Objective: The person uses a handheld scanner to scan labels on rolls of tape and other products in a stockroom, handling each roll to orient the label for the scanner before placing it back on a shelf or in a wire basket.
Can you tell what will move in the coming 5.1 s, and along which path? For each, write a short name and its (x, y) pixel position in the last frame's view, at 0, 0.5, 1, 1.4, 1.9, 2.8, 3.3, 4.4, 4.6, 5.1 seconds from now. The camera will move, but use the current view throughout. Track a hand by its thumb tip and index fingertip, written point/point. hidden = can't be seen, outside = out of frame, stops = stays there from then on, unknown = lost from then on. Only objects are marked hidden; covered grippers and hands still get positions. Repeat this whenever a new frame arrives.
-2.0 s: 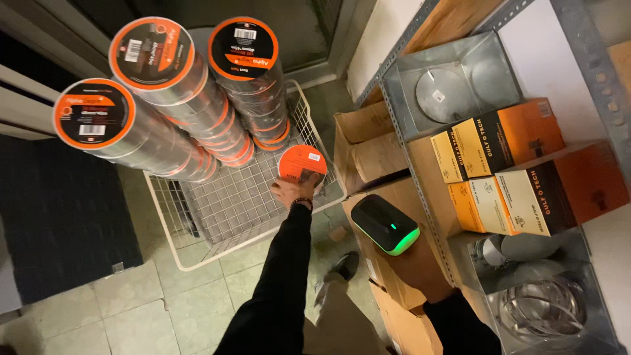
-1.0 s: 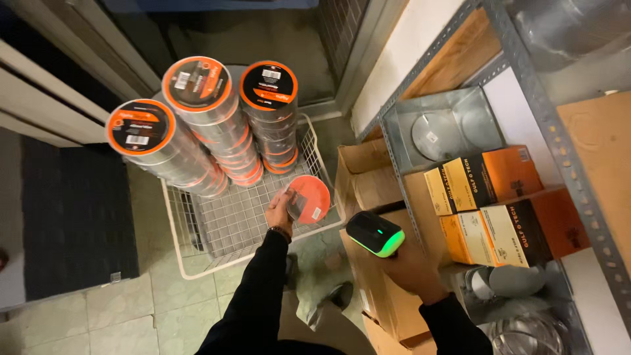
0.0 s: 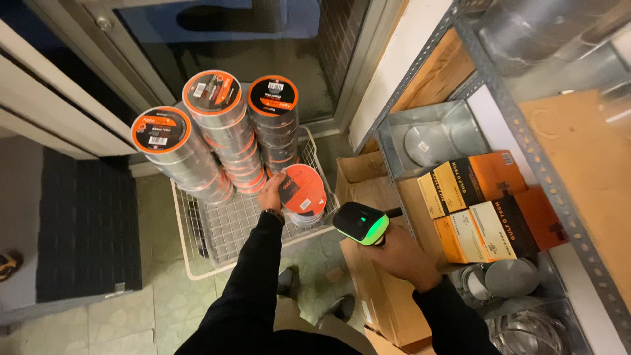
black and green handheld barcode scanner: (361, 224) (411, 222) outside outside outside outside outside (521, 226) (423, 224) (370, 228)
silver foil tape roll with orange label: (300, 188) (332, 189) (481, 126) outside outside outside outside hidden hidden hidden
silver foil tape roll with orange label: (307, 214) (307, 214) (307, 214) (307, 214) (307, 214) (307, 214) (307, 214) (307, 214) (307, 214) (310, 199)
left hand: (289, 169)/(280, 171) (310, 172)/(317, 180) (456, 98)/(456, 97) outside outside outside outside (359, 136)/(364, 134) (308, 176)/(308, 173) (316, 209)/(283, 197)
right hand: (352, 242)/(361, 230) (405, 243)/(411, 218) (601, 225)/(612, 204) outside outside outside outside (550, 228)/(514, 209) (444, 222)/(440, 220) (362, 249)/(365, 244)

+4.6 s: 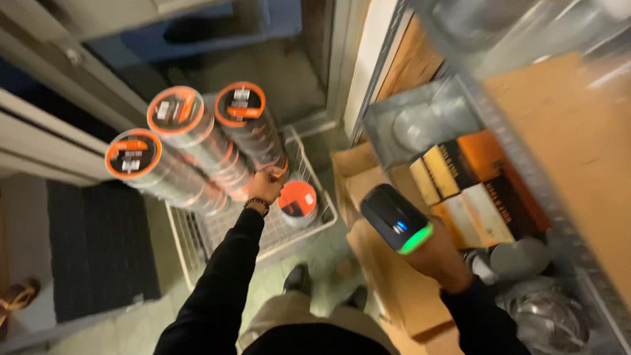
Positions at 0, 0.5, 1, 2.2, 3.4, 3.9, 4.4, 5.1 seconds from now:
black and green handheld barcode scanner: (396, 219) (347, 227) (345, 233) (325, 213) (495, 152) outside outside outside
silver foil tape roll with orange label: (297, 199) (293, 198) (299, 193) (271, 190) (360, 123) outside outside outside
left hand: (285, 179)/(286, 176) (303, 210)/(270, 201) (311, 208)/(287, 191) (262, 162)/(261, 174) (332, 83)/(344, 96) outside outside outside
right hand: (418, 215)/(413, 213) (340, 249)/(342, 245) (337, 253)/(345, 244) (323, 233)/(337, 220) (475, 186)/(491, 166) outside outside outside

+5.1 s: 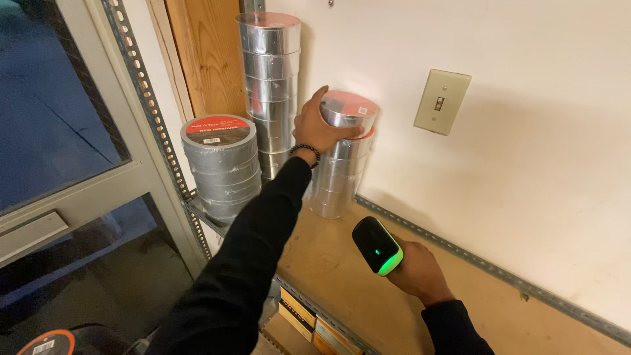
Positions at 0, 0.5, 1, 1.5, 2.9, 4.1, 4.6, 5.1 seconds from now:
black and green handheld barcode scanner: (378, 246) (377, 248) (376, 251) (370, 253) outside outside outside outside
left hand: (360, 130)/(323, 88) (367, 136)/(335, 104) (365, 138)/(335, 106) (330, 171)/(316, 128) outside outside outside outside
right hand: (383, 264)/(385, 254) (388, 268)/(380, 247) (388, 271)/(382, 252) (375, 275)/(375, 251) outside outside outside outside

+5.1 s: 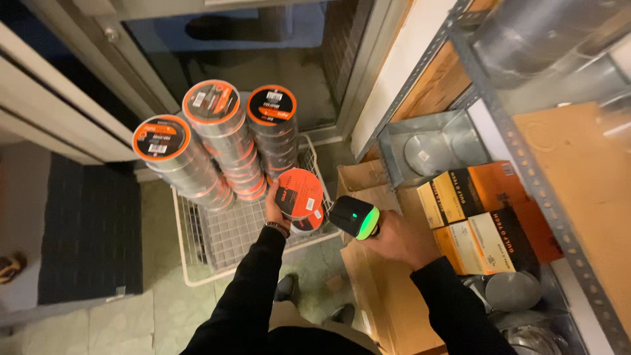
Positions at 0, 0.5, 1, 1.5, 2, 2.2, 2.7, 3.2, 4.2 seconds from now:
black and green handheld barcode scanner: (354, 218) (471, 187) outside outside outside outside outside outside (446, 242)
silver foil tape roll with orange label: (298, 193) (370, 148) (616, 44) outside outside outside outside outside hidden
left hand: (279, 172)/(288, 179) (349, 124)/(355, 128) (586, 38)/(600, 15) outside outside outside outside outside (334, 172)/(329, 188)
right hand: (355, 235)/(385, 236) (466, 218)/(476, 215) outside outside outside outside outside outside (447, 263)/(451, 245)

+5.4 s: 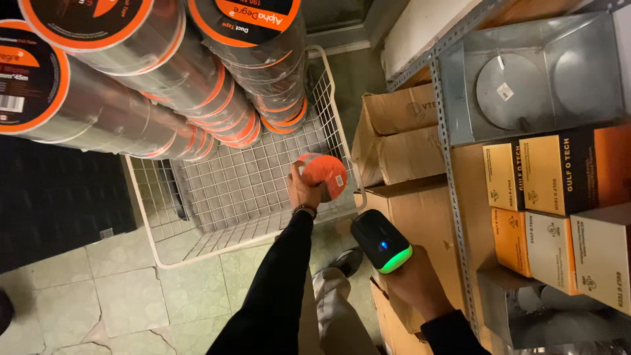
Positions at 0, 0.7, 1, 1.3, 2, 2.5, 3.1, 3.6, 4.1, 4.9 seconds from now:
black and green handheld barcode scanner: (381, 242) (385, 242) (372, 261) (360, 287) (360, 294) (422, 288) outside outside outside outside
silver foil tape roll with orange label: (321, 177) (314, 185) (298, 189) (281, 186) (278, 190) (308, 189) outside hidden hidden hidden
left hand: (325, 185)/(304, 166) (305, 184)/(293, 191) (260, 176)/(281, 170) (251, 161)/(268, 166) (255, 160)/(264, 168) (273, 162)/(294, 156) outside unknown
right hand: (379, 265)/(390, 267) (382, 270)/(386, 267) (375, 294)/(376, 269) (358, 324)/(382, 292) (358, 322)/(401, 326) (417, 328)/(425, 292) outside outside outside outside

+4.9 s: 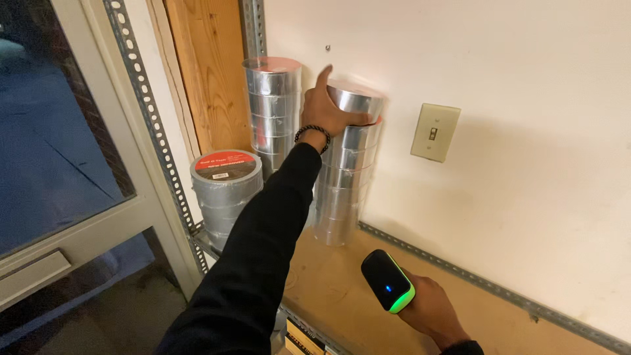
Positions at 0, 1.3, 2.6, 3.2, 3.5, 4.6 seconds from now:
black and green handheld barcode scanner: (387, 281) (390, 285) outside outside outside outside
left hand: (372, 118)/(328, 67) (369, 127)/(338, 94) outside outside outside outside
right hand: (395, 301)/(390, 279) (400, 307)/(394, 286) outside outside outside outside

